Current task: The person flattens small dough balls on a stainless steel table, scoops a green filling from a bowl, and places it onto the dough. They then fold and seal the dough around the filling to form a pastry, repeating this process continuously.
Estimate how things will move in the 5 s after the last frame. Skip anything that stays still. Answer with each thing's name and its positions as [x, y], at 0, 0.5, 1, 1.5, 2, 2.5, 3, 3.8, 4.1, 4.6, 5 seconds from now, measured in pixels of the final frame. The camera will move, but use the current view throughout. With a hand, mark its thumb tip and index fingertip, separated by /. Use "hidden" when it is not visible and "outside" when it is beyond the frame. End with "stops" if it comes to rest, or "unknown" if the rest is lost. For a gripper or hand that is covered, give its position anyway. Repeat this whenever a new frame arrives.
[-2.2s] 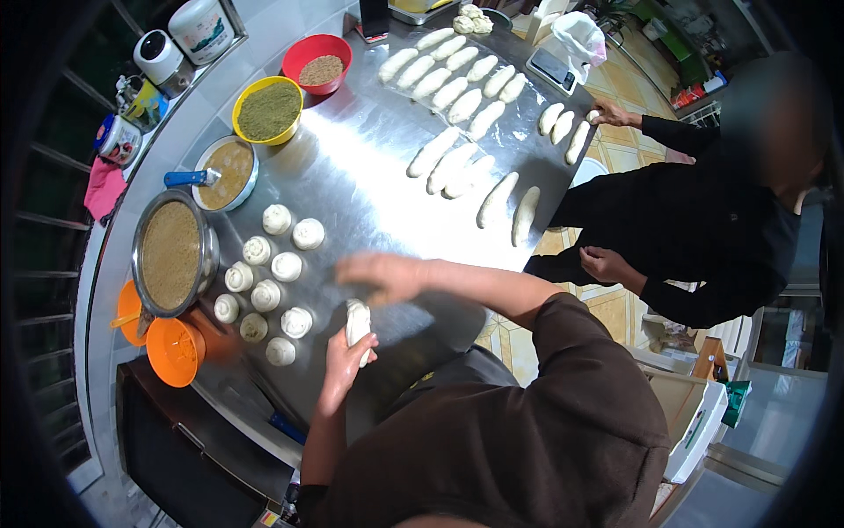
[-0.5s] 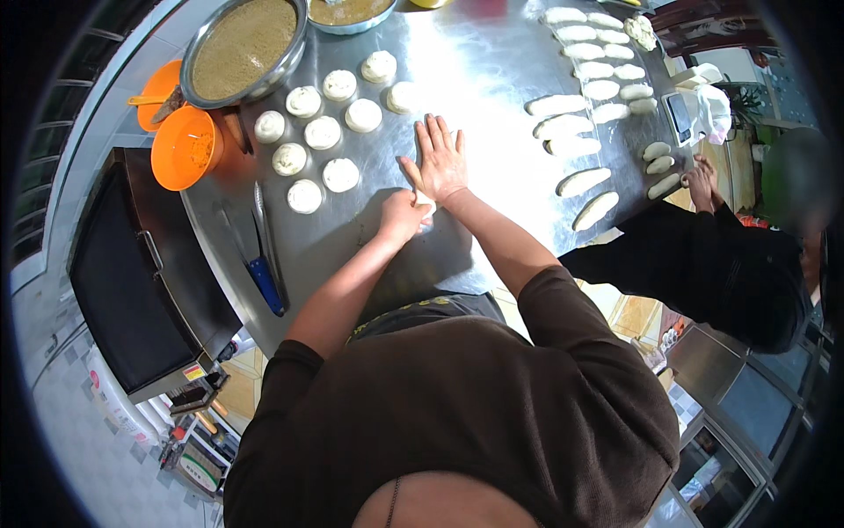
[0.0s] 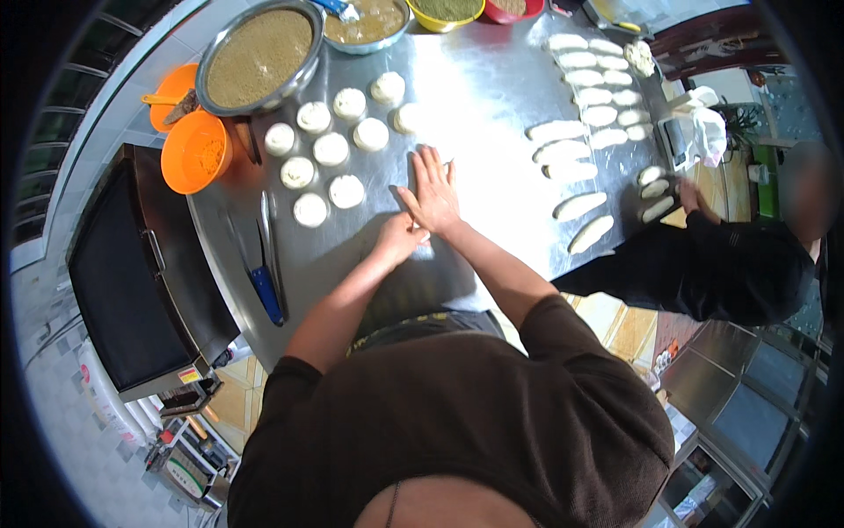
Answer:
white dough piece: [421, 224] [442, 201] [443, 194] [443, 198] [436, 196] [439, 190] [444, 201] [442, 201] [440, 204] [436, 201] [437, 191]
right hand: [401, 185]/[423, 149] [420, 116]/[441, 77] [394, 40]/[393, 9] [423, 57]/[412, 32] [450, 219]/[447, 191] [439, 228]/[439, 200] [461, 85]/[452, 71] [454, 9]/[451, 6] outside [457, 184]/[452, 175] [427, 245]/[430, 216]

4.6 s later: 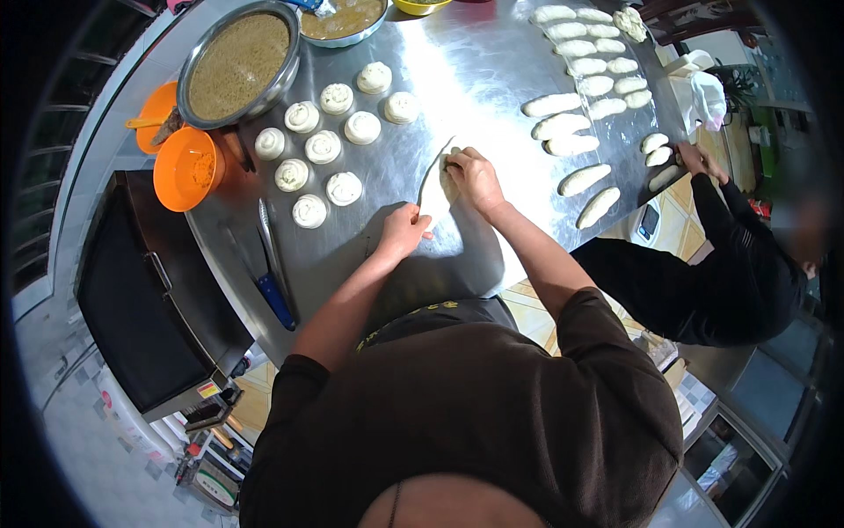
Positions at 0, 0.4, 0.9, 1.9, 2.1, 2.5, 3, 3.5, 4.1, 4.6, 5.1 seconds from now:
white dough piece: [437, 187] [438, 178] [436, 180] [440, 185] [440, 184] [439, 185] [435, 189] [435, 193] [425, 212] [422, 208] [417, 211]
left hand: [427, 217]/[423, 220] [421, 218]/[418, 220] [419, 221]/[417, 221] [421, 223]/[421, 221] [423, 223]/[422, 223] [423, 223]/[423, 222] [422, 225]/[421, 223] [417, 229]/[417, 226] [416, 228]/[416, 228] stops
right hand: [456, 168]/[450, 160] [432, 234]/[433, 204] [434, 228]/[433, 206] [449, 154]/[449, 151] [449, 153]/[450, 149] [448, 153]/[455, 154] [451, 166]/[452, 159] [447, 169]/[433, 160] [437, 194]/[424, 176] [431, 198]/[427, 173] [428, 205]/[423, 178]

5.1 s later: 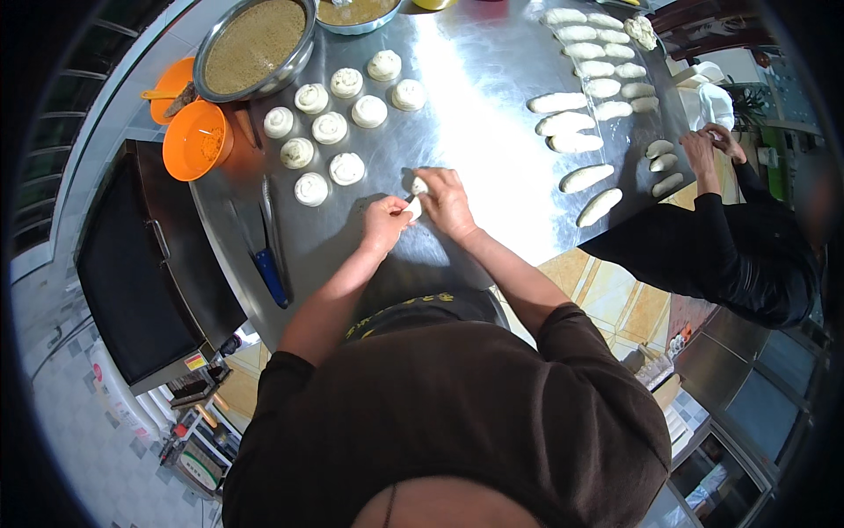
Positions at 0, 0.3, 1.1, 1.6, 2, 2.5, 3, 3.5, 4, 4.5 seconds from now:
white dough piece: [417, 197] [422, 180] [424, 182] [428, 184] [423, 180] [382, 151] stops
white dough piece: [557, 102] [557, 102] [557, 102] [557, 102] [557, 102] [557, 102] [555, 99] [502, 118] [404, 230] [383, 239]
left hand: [411, 211]/[411, 207] [413, 197]/[413, 192] [424, 191]/[414, 183] [415, 182]/[414, 181] [410, 195]/[414, 191] [383, 186]/[381, 173] [409, 160]/[403, 128] [456, 169]/[446, 126] [419, 257]/[420, 242] [397, 261]/[398, 244]
right hand: [428, 191]/[425, 165] [430, 189]/[433, 157] [428, 202]/[413, 150] [427, 187]/[413, 156] [426, 186]/[432, 160] [388, 167]/[379, 136] [528, 109]/[531, 84] [508, 136]/[502, 126] [429, 50]/[433, 21] [420, 193]/[410, 154]

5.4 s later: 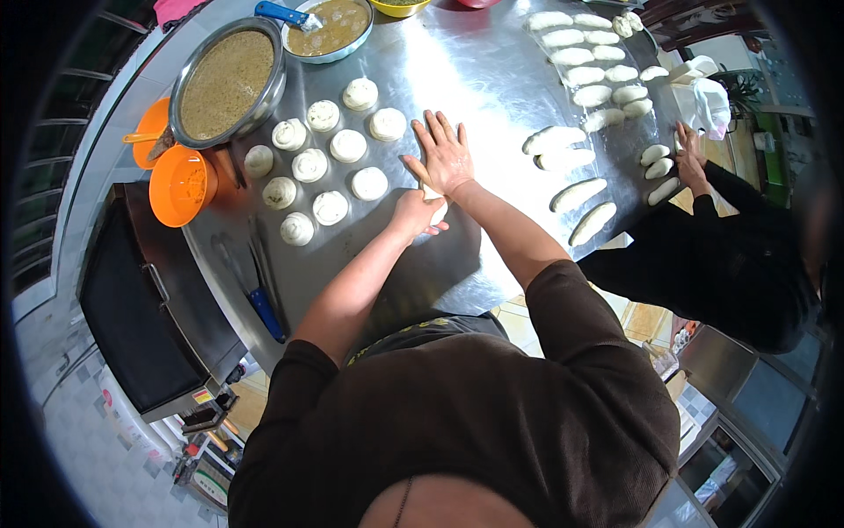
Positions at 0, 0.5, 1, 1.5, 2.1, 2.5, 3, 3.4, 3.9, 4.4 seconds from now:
white dough piece: [434, 201] [427, 219] [438, 190] [441, 183] [436, 183] [437, 181] [428, 193] [443, 184] stops
left hand: [444, 200]/[443, 203] [432, 217]/[430, 216] [434, 223]/[423, 226] [434, 221]/[424, 223] [428, 218]/[421, 225] [429, 220]/[420, 224] stops
right hand: [407, 159]/[418, 123] [395, 183]/[414, 141] [368, 55]/[366, 9] [361, 29]/[357, 3] [446, 208]/[446, 178] [443, 202]/[443, 175] [440, 192]/[430, 169] outside outside [457, 122]/[454, 123]

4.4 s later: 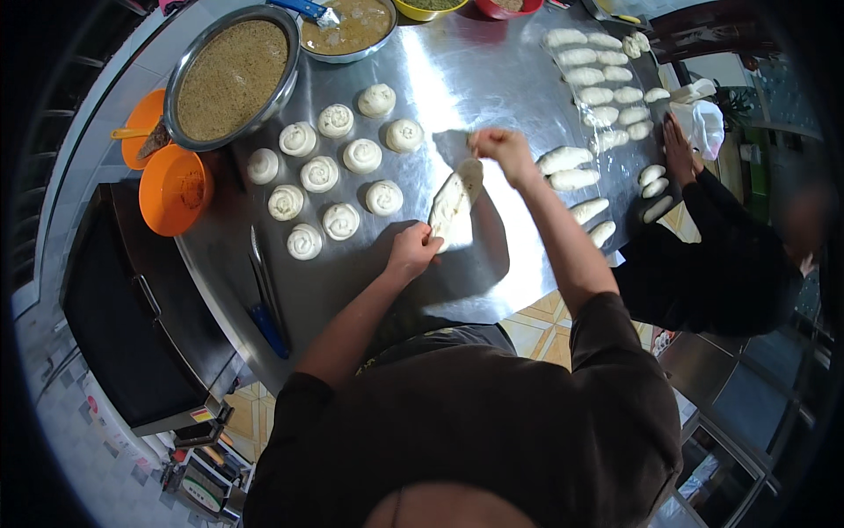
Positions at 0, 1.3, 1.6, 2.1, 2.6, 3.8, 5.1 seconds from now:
left hand: [441, 238]/[433, 242] [426, 244]/[428, 238] [426, 245]/[427, 238] [424, 246]/[428, 241] [430, 251]/[431, 248] [425, 243]/[426, 240] [429, 243]/[427, 242]
right hand: [471, 138]/[468, 139] [472, 193]/[465, 183] [453, 227]/[457, 198] [444, 238]/[449, 232] outside [470, 181]/[471, 179] [462, 172]/[460, 148]

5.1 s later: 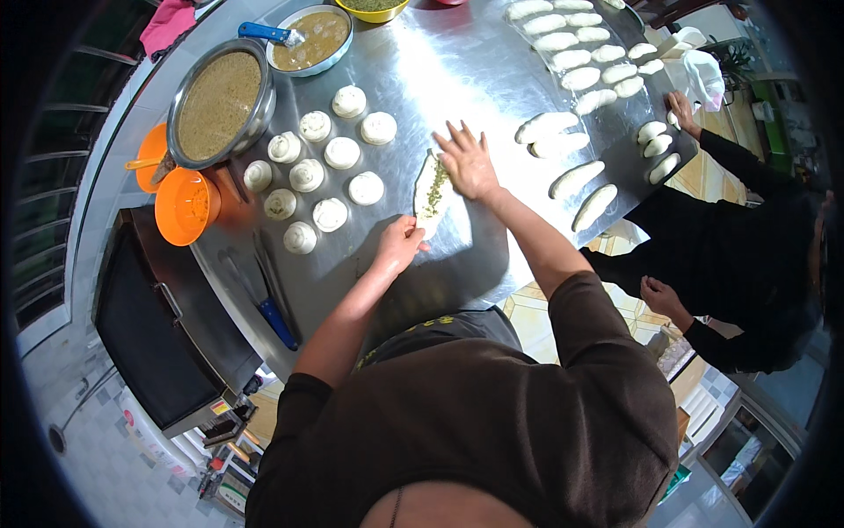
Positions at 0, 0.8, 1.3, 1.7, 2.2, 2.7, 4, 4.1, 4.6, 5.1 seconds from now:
white dough piece: [431, 193] [424, 212] [421, 214] [421, 207] [420, 201] [425, 207] [408, 200] [399, 170] [403, 164] [397, 162]
left hand: [422, 229]/[422, 228] [418, 241]/[414, 239] [415, 241]/[413, 239] [417, 219]/[415, 217] [422, 217]/[419, 216] [428, 214]/[420, 212] [395, 204]/[408, 202] [394, 201]/[407, 198] [417, 191]/[403, 152] [434, 217]/[428, 170]
right hand: [444, 155]/[439, 132] [433, 183]/[415, 171] [421, 206]/[421, 177] [426, 212]/[423, 178] [431, 222]/[423, 188] [428, 223]/[407, 179] [410, 210]/[406, 181] [400, 184]/[395, 154] [477, 161]/[474, 129] [543, 128]/[539, 120]

